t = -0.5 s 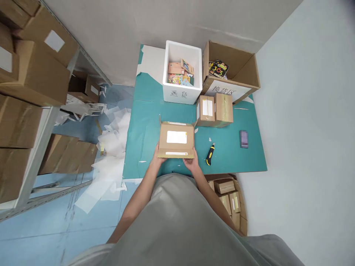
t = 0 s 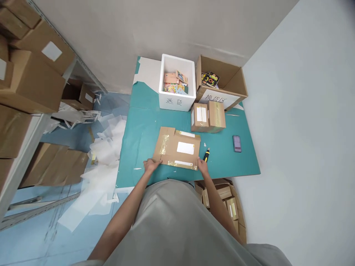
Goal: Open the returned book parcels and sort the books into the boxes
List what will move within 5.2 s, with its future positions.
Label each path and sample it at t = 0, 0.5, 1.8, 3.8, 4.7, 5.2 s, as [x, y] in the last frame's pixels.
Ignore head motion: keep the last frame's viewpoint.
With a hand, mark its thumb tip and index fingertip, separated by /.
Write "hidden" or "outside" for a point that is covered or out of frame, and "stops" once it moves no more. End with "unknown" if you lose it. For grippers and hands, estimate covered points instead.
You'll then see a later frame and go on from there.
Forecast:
opened cardboard box with white label: [177, 149] [171, 148] [204, 178] outside hidden hidden
left hand: [162, 161]/[156, 159] [155, 152]/[149, 152] [181, 178]/[177, 171] outside [184, 179]/[186, 174] [200, 153]/[198, 150]
right hand: [197, 158]/[197, 161] [191, 160]/[192, 159] [235, 210]/[228, 209] unknown

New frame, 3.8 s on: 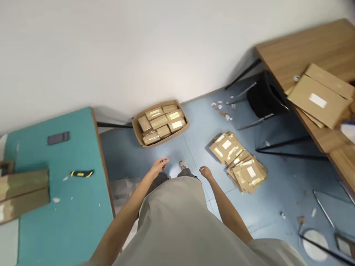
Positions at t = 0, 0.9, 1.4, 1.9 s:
larger taped cardboard parcel: [23, 194] [23, 194] [23, 194] outside
left hand: [171, 161]/[168, 160] [71, 218]/[71, 214] [23, 218]/[31, 215] [33, 216]/[40, 213]

